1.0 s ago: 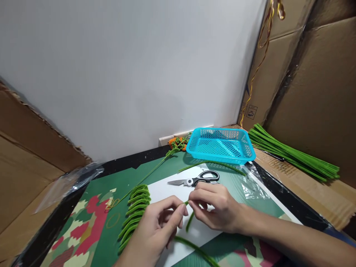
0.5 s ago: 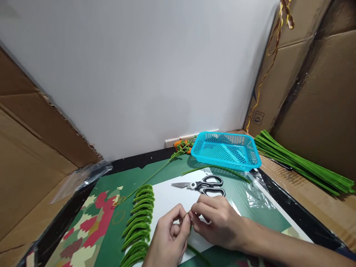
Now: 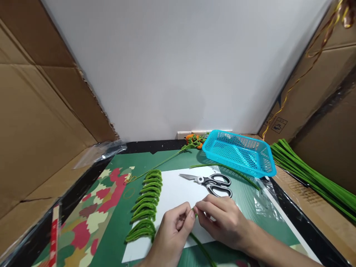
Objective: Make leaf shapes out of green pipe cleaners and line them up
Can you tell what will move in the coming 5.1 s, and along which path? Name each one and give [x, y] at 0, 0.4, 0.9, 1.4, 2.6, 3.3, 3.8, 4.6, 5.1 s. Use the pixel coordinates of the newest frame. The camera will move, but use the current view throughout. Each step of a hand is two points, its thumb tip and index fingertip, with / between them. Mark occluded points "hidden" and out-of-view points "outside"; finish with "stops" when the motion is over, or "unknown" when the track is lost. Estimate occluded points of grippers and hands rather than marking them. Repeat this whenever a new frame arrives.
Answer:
short folded green pipe cleaner piece: [196, 213] [196, 211] [196, 215] [195, 206] [181, 200] stops
long green pipe cleaner: [229, 168] [229, 168] [229, 168] [229, 168] [229, 168] [229, 168] [218, 169] [220, 171] [237, 158]
left hand: [198, 207]/[188, 228] [198, 215]/[191, 234] [194, 224]/[185, 239] [193, 212]/[193, 212] [173, 192]/[178, 192] [190, 242]/[197, 238] outside [192, 258]/[213, 251] [187, 255]/[202, 257]
right hand: [202, 208]/[198, 214] [203, 208]/[200, 211] [204, 212]/[201, 218] [203, 206]/[201, 210] [203, 202]/[212, 211] [225, 170]/[221, 165] [223, 171]/[222, 169] [225, 174]/[223, 170] [228, 171]/[232, 170]

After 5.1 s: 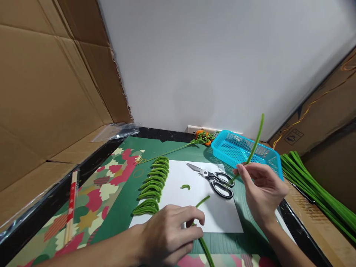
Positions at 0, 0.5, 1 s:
long green pipe cleaner: hidden [201, 185] [208, 195]
left hand: [186, 235]/[200, 240] [183, 188]/[194, 179] [188, 200]/[192, 211]
right hand: [237, 168]/[241, 168] [216, 196]/[203, 196] [221, 189]/[213, 193]

